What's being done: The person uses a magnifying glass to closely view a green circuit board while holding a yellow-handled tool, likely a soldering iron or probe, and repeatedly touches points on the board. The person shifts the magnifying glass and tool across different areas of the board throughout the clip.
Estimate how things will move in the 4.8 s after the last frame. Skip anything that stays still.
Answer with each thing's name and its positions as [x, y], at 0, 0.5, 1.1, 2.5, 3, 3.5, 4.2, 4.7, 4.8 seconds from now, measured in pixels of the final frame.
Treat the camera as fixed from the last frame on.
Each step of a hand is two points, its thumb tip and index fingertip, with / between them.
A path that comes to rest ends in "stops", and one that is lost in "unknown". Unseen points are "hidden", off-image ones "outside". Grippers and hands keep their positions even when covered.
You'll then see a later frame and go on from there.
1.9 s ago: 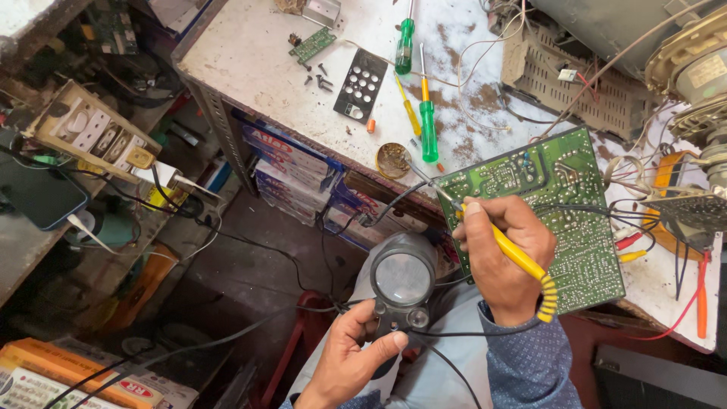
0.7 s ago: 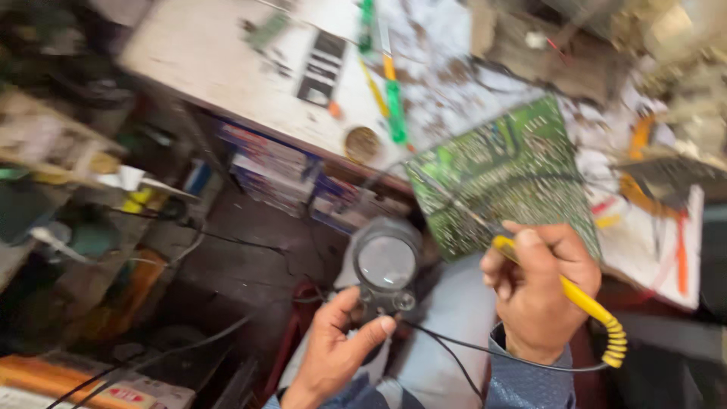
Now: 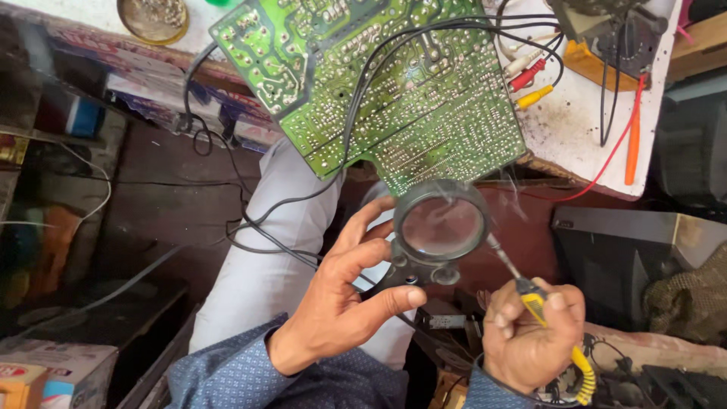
yellow-handled soldering iron: [536, 302] [516, 303] [505, 298] stops
right hand: [560, 301]/[541, 301] [533, 295]/[517, 288] [521, 285]/[509, 288] stops

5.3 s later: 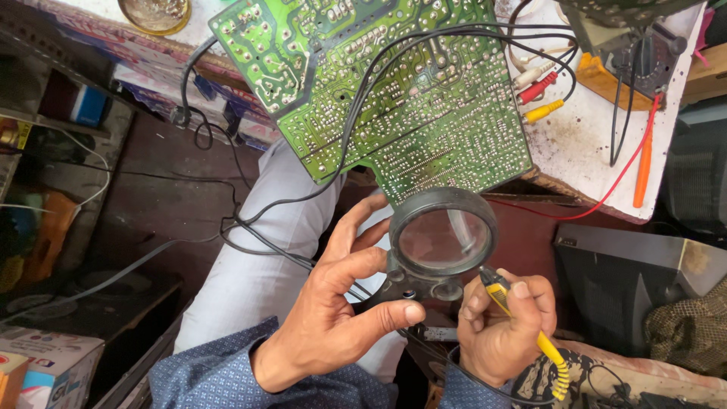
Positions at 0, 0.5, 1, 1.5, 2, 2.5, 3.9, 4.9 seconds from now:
right hand: [524, 287]/[511, 290] [522, 283]/[509, 284] [525, 304]/[509, 300] [524, 297]/[508, 289] [524, 293]/[506, 289] [521, 289]/[505, 286] [525, 285]/[510, 287] [528, 285]/[515, 288]

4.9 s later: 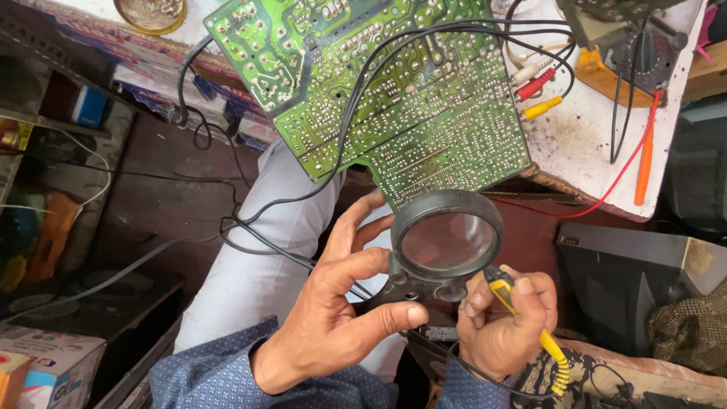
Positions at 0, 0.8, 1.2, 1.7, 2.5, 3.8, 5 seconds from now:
black magnifying glass: [437, 253] [439, 254] [438, 253] [458, 233] [472, 236] hidden [472, 237]
yellow-handled soldering iron: [507, 297] [505, 295] [507, 297] [536, 295] [533, 284] stops
left hand: [421, 323]/[421, 274] [422, 324]/[421, 275] [423, 323]/[422, 276] [446, 303]/[432, 254] [457, 300]/[455, 248] unknown
right hand: [527, 284]/[514, 287] [525, 282]/[511, 285] [529, 286]/[515, 286] [561, 285]/[546, 285] [555, 269]/[540, 268] [555, 272]/[542, 270] [553, 275]/[543, 272]

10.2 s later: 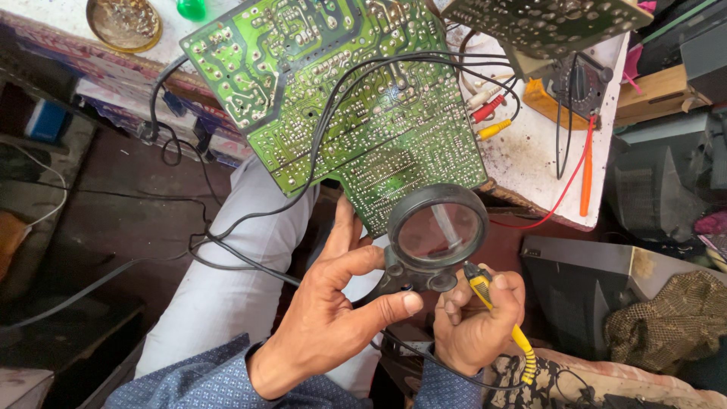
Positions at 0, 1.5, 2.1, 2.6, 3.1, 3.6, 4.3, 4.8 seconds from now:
yellow-handled soldering iron: [485, 291] [483, 291] [484, 292] [482, 291] [483, 293] [484, 294] [494, 302] [495, 302]
right hand: [503, 279]/[492, 280] [501, 278]/[491, 278] [502, 280]/[492, 279] [501, 281]/[490, 279] [500, 281]/[490, 280] [503, 282]/[491, 283] [515, 294]/[504, 295] [515, 292]/[503, 295]

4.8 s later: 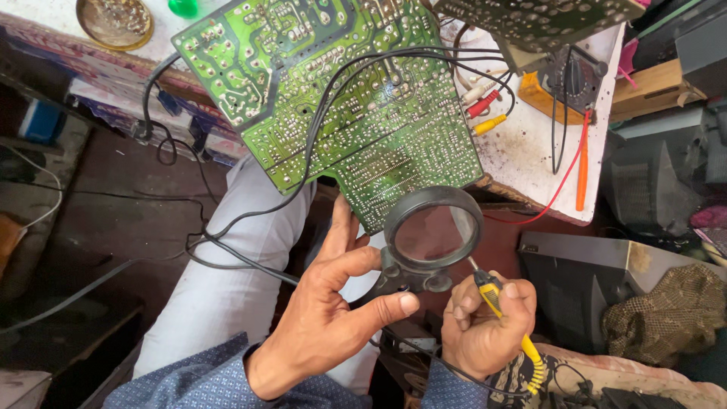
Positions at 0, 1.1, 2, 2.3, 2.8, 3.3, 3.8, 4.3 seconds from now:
black magnifying glass: [426, 247] [427, 244] [348, 263] [347, 293] [215, 255] [66, 205] [34, 199] [47, 203]
yellow-handled soldering iron: [493, 298] [495, 300] [522, 290] [513, 325] [468, 266] [289, 137] [193, 65] [186, 60]
left hand: [412, 308]/[412, 262] [416, 304]/[413, 266] [340, 317]/[350, 279] [322, 345]/[328, 301] [204, 306]/[222, 267] [82, 264]/[99, 235] [52, 256]/[70, 221] [57, 257]/[74, 223]
right hand: [514, 288]/[501, 291] [518, 293]/[503, 296] [550, 302]/[531, 269] [542, 335]/[523, 312] [487, 258]/[471, 234] [258, 103]/[253, 86] [138, 9]/[148, 11] [136, 2]/[146, 12]

